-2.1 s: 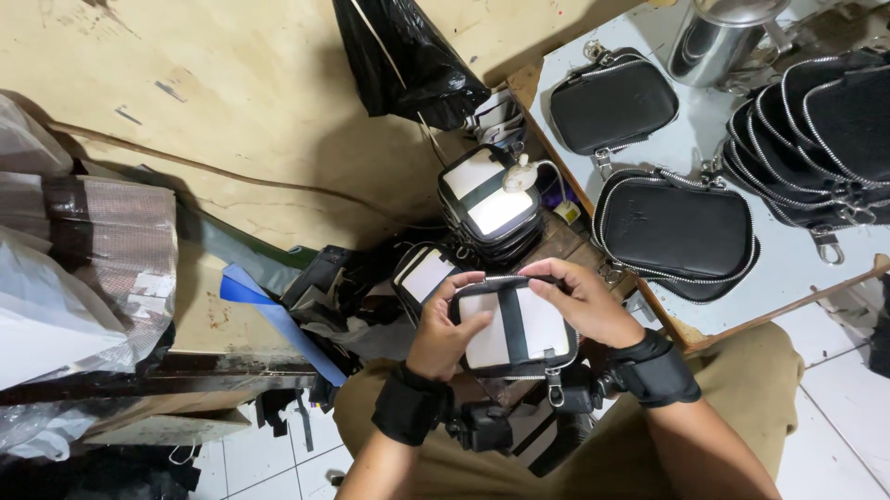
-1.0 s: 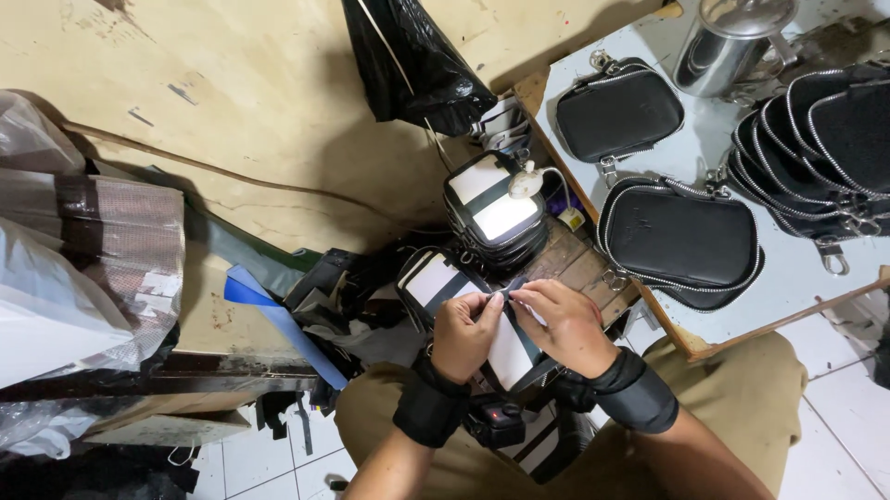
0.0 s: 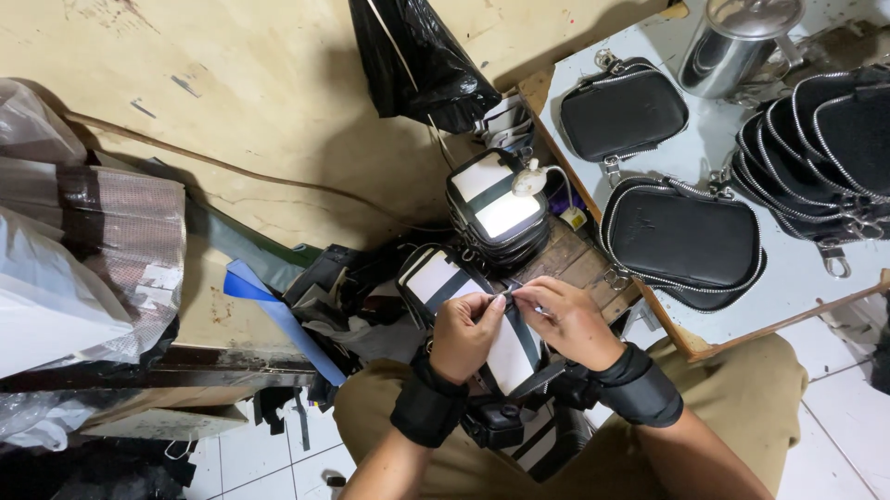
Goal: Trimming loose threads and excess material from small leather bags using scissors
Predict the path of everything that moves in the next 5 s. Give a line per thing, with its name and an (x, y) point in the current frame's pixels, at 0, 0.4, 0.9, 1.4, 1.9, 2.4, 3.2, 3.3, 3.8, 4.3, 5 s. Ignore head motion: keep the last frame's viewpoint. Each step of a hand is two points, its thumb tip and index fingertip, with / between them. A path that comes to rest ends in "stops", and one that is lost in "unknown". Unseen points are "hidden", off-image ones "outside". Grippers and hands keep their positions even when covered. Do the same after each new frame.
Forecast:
white pouch panel with black trim and strap: (515, 343) (516, 343) (516, 344) (516, 346) (515, 346) (514, 347) (513, 347) (513, 348) (513, 347) (515, 342) (516, 283)
left hand: (501, 300)/(508, 318) (502, 299)/(509, 317) (502, 301)/(509, 317) (503, 301)/(510, 315) (503, 303)/(509, 317) (501, 304)/(506, 318) (500, 300)/(505, 314) (500, 300)/(506, 312) (499, 300)/(504, 313) (495, 301)/(502, 315) (497, 310)/(483, 322)
right hand: (521, 305)/(516, 301) (524, 302)/(526, 300) (523, 307)/(525, 307) (524, 307)/(527, 306) (525, 308)/(523, 304) (528, 306)/(516, 299) (523, 307)/(520, 305) (525, 308)/(521, 304) (527, 308)/(520, 302) (533, 294)/(531, 292) (553, 258)/(559, 259)

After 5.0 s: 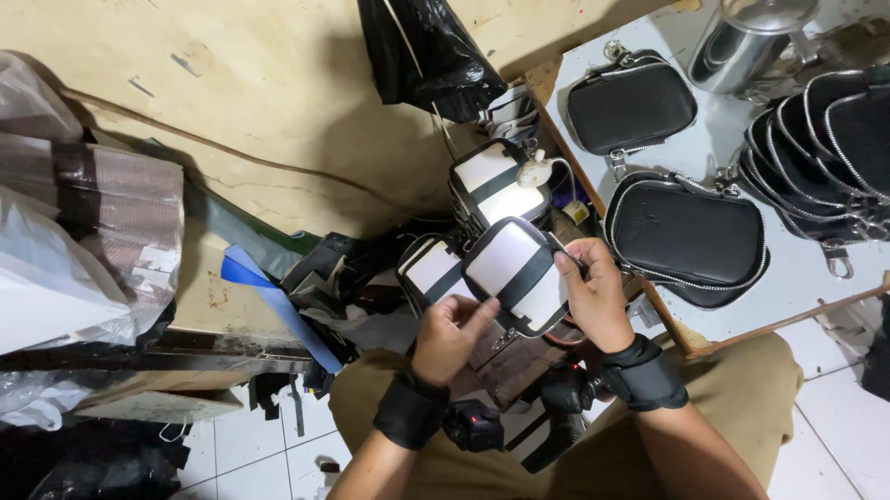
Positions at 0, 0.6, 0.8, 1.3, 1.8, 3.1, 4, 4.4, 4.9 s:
white pouch panel with black trim and strap: (520, 276) (520, 272) (512, 267) (514, 276) (515, 285) (517, 306) (507, 305) stops
left hand: (500, 304)/(486, 315) (497, 299)/(495, 305) (499, 300)/(497, 305) (506, 305)/(504, 312) (512, 313)/(510, 319) (499, 315)/(499, 323) stops
right hand: (558, 253)/(564, 254) (556, 254)/(560, 252) (526, 285)/(529, 259) (523, 294)/(524, 291) (519, 303)/(522, 301) (528, 285)/(516, 283) (521, 300)/(519, 296) stops

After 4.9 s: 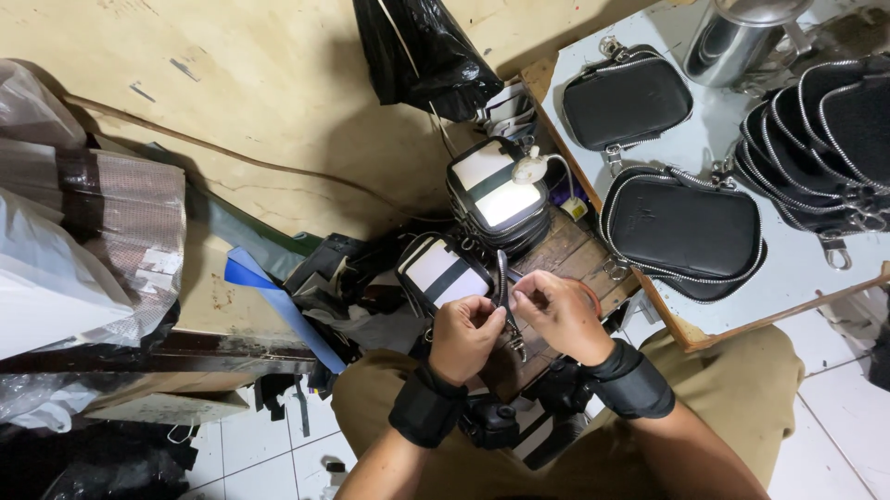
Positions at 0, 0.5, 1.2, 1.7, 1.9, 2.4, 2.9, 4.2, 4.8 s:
white pouch panel with black trim and strap: (508, 303) (512, 305) (518, 300) (512, 303) (519, 301) (519, 302) (511, 303) (523, 308) (525, 312)
right hand: (516, 300)/(515, 299) (522, 300)/(521, 295) (527, 297)/(525, 298) (517, 305)/(518, 300) (523, 300)/(526, 302) (526, 297)/(528, 294) (521, 300)/(519, 293) (527, 286)/(529, 249) (531, 268)/(537, 261)

